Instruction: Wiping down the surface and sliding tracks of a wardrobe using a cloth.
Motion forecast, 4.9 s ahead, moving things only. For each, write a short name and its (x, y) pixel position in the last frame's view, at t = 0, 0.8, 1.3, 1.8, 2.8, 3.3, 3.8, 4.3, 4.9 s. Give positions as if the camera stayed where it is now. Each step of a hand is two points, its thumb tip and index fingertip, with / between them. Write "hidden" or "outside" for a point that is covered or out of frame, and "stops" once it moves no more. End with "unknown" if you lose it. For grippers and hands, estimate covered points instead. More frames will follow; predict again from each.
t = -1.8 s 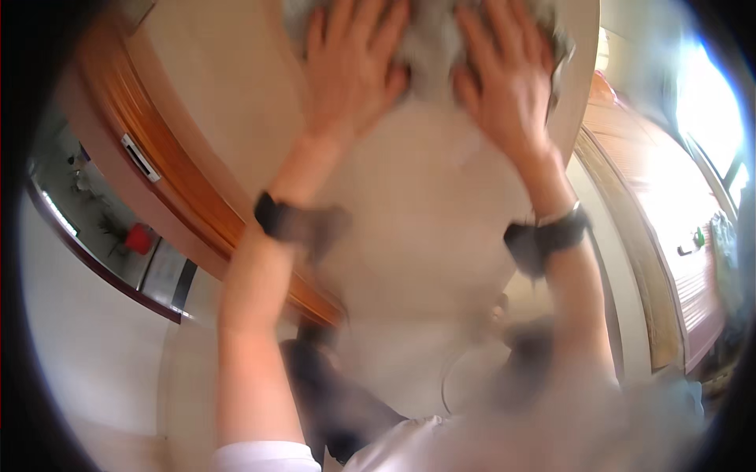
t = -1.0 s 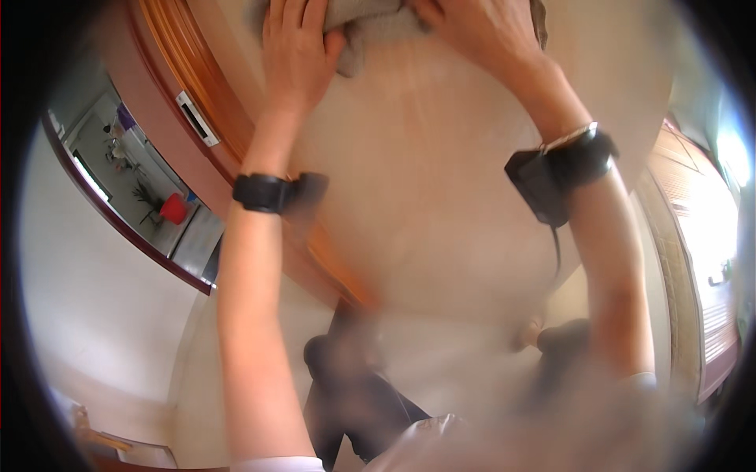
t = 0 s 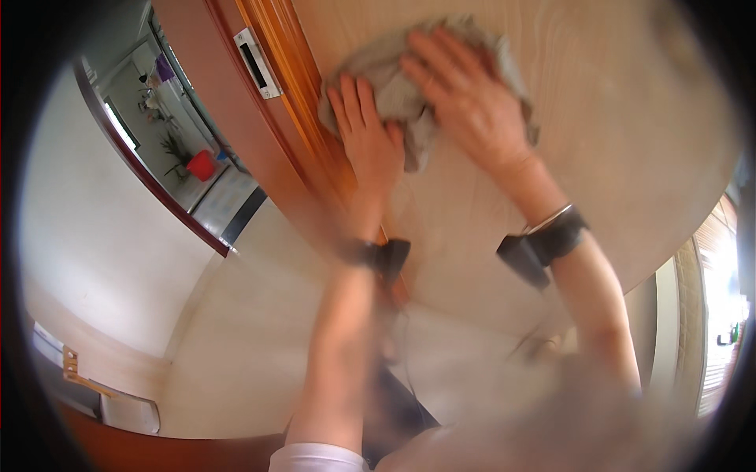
gray cleaning cloth: (408, 83) (597, 154) (516, 279) (613, 183) (596, 237) (570, 280) (565, 283) (560, 286) (525, 274)
left hand: (390, 122)/(366, 80) (547, 180)/(559, 138) (489, 292)/(493, 287) (567, 212)/(584, 193) (571, 253)/(587, 238) (547, 294)/(566, 283) (542, 291)/(560, 285) (537, 289)/(556, 285) (492, 284)/(510, 272)
right hand: (448, 95)/(412, 61) (642, 178)/(635, 140) (527, 296)/(517, 283) (622, 207)/(622, 184) (605, 252)/(626, 244) (574, 295)/(593, 285) (558, 288)/(582, 293) (542, 291)/(572, 295) (516, 291)/(537, 276)

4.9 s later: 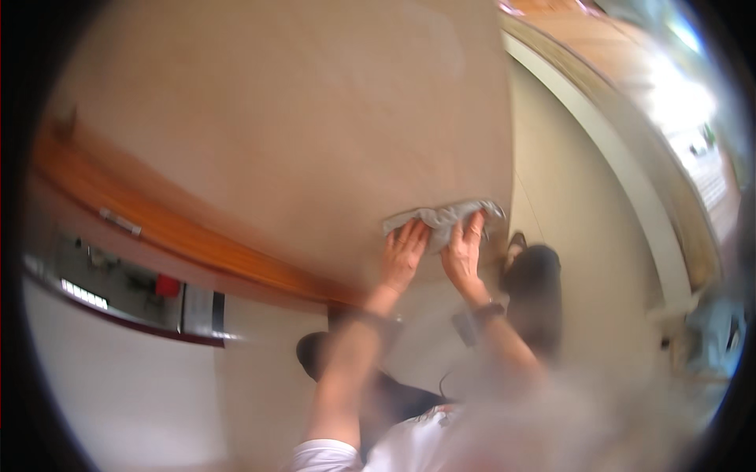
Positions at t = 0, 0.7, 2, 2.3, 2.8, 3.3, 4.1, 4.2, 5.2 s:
gray cleaning cloth: (443, 221) (249, 99) (289, 198) (353, 238) (285, 186) (361, 223) (408, 26) (489, 61) (451, 56)
left hand: (416, 248)/(425, 228) (267, 147)/(245, 130) (360, 221)/(350, 211) (393, 251)/(388, 245) (340, 230)/(312, 216) (388, 249)/(377, 242) (356, 134)/(270, 86) (421, 181)/(381, 141) (443, 114)/(430, 58)
right hand: (446, 241)/(455, 217) (281, 90)/(228, 66) (281, 206)/(256, 207) (354, 245)/(340, 244) (283, 171)/(249, 173) (363, 227)/(345, 228) unknown

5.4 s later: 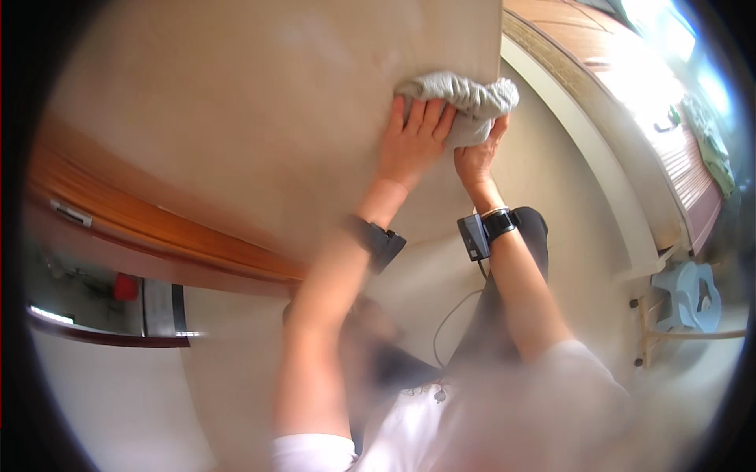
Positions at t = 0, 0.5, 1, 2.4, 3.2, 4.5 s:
gray cleaning cloth: (463, 104) (479, 144) (491, 135) (481, 182) (481, 185) (482, 210)
small dark brown stool: hidden hidden hidden hidden (568, 340) (587, 214)
left hand: (439, 134)/(451, 103) (459, 171)/(479, 152) (483, 138)/(491, 130) (476, 182)/(477, 168) (470, 192)/(470, 183) (484, 220)/(481, 211)
right hand: (463, 121)/(487, 99) (467, 159)/(482, 139) (519, 189)/(516, 174) (495, 411)/(490, 416) (596, 334)/(594, 336) (606, 231)/(586, 187)

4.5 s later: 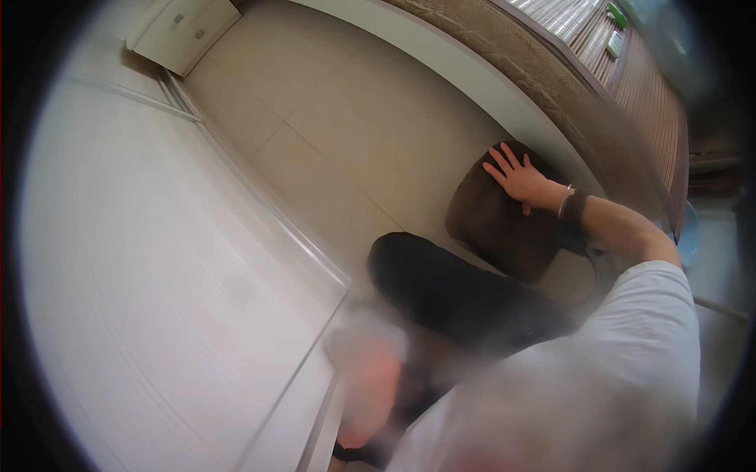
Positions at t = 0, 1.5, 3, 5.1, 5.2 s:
gray cleaning cloth: (366, 335) (300, 346) (428, 242) (278, 270) (259, 273)
small dark brown stool: (502, 218) hidden (469, 233) hidden hidden
left hand: (375, 347)/(365, 338) (307, 362)/(281, 351) (441, 267)/(433, 269) (293, 262)/(291, 269) (278, 262)/(275, 270)
right hand: (530, 213)/(488, 163) (338, 352)/(246, 343) outside (216, 113)/(209, 108) (206, 124)/(194, 117)

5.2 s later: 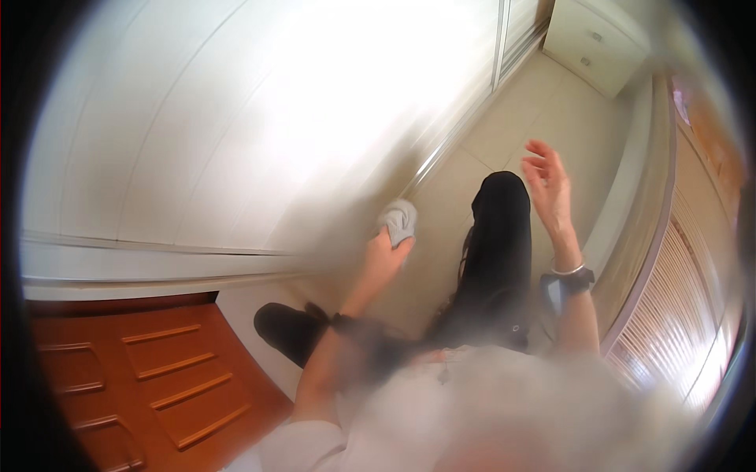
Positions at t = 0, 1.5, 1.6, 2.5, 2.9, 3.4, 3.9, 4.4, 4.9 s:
gray cleaning cloth: (398, 219) (351, 141) (350, 134) (320, 163) (306, 150) (382, 103) (386, 182) (412, 168) (448, 137)
left hand: (411, 240)/(402, 232) (326, 151)/(332, 120) (329, 136)/(338, 106) (283, 201)/(302, 173) (267, 190)/(284, 158) (267, 192)/(278, 153) (361, 195)/(368, 169) (361, 206)/(368, 186) (369, 217)/(372, 195)
right hand: (523, 169)/(529, 148) (297, 181)/(292, 149) (300, 170)/(297, 138) (316, 196)/(301, 180) (306, 189)/(291, 167) (385, 116)/(395, 79) (384, 174)/(396, 169) (401, 170)/(415, 163) (439, 134)/(449, 132)

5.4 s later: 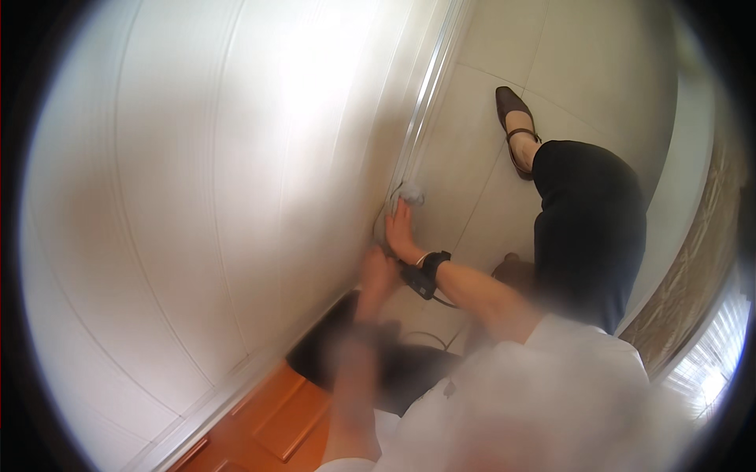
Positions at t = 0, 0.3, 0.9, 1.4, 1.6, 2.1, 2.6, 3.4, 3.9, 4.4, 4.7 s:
gray cleaning cloth: (397, 210) (414, 256) (424, 242) (469, 296) (470, 303) (470, 301) (493, 284) (441, 297) (450, 268) (453, 188) (421, 273)
small dark brown stool: (513, 274) (513, 274) (513, 274) (513, 274) (513, 274) (518, 273) (522, 263) (499, 344) stops
left hand: (392, 259)/(382, 253) (405, 256)/(396, 260) (410, 246)/(414, 241) (454, 305)/(453, 288) (470, 300)/(474, 284) (467, 308)/(474, 295) (480, 304)/(486, 293) (435, 315)/(434, 277) (425, 311)/(435, 288) (438, 225)/(431, 220) (411, 301)/(404, 292)
right hand: (389, 213)/(400, 197) (406, 242)/(404, 241) (408, 227)/(405, 226) unknown

